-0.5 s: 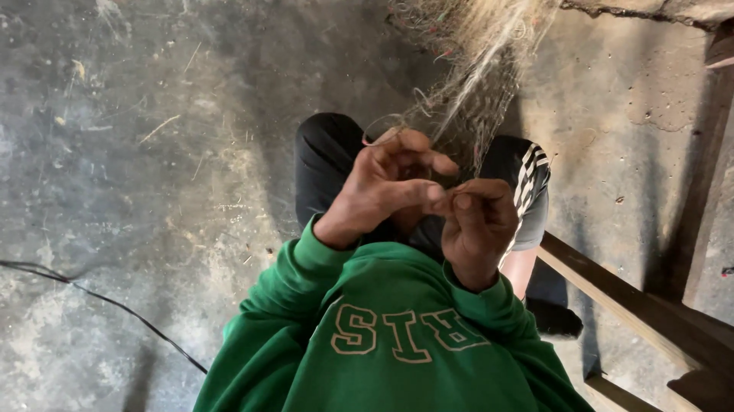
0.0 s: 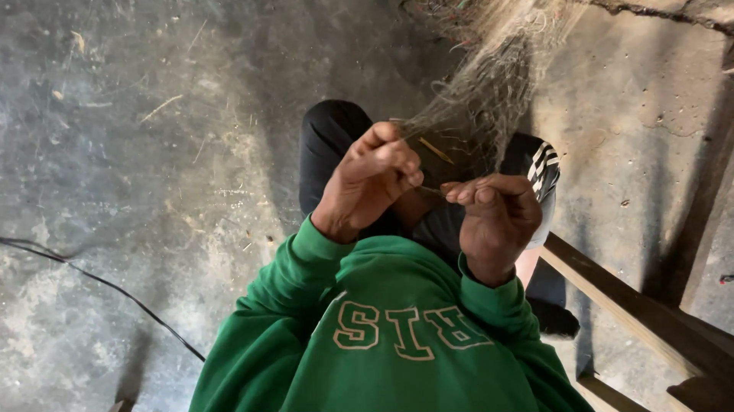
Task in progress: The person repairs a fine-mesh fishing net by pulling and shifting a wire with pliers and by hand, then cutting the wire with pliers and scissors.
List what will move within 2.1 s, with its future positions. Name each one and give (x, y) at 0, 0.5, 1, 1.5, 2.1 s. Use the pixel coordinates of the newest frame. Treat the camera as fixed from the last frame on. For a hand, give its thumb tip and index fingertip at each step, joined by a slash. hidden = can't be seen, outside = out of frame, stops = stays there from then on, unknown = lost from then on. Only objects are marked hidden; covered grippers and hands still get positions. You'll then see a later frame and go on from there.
left hand: (394, 149)/(396, 139) (430, 189)/(425, 148) (434, 179)/(421, 150) (396, 153)/(395, 135) (431, 187)/(417, 150)
right hand: (485, 189)/(482, 188) (472, 194)/(467, 192) (481, 192)/(475, 193) (470, 194)/(470, 192) (450, 197)/(449, 194)

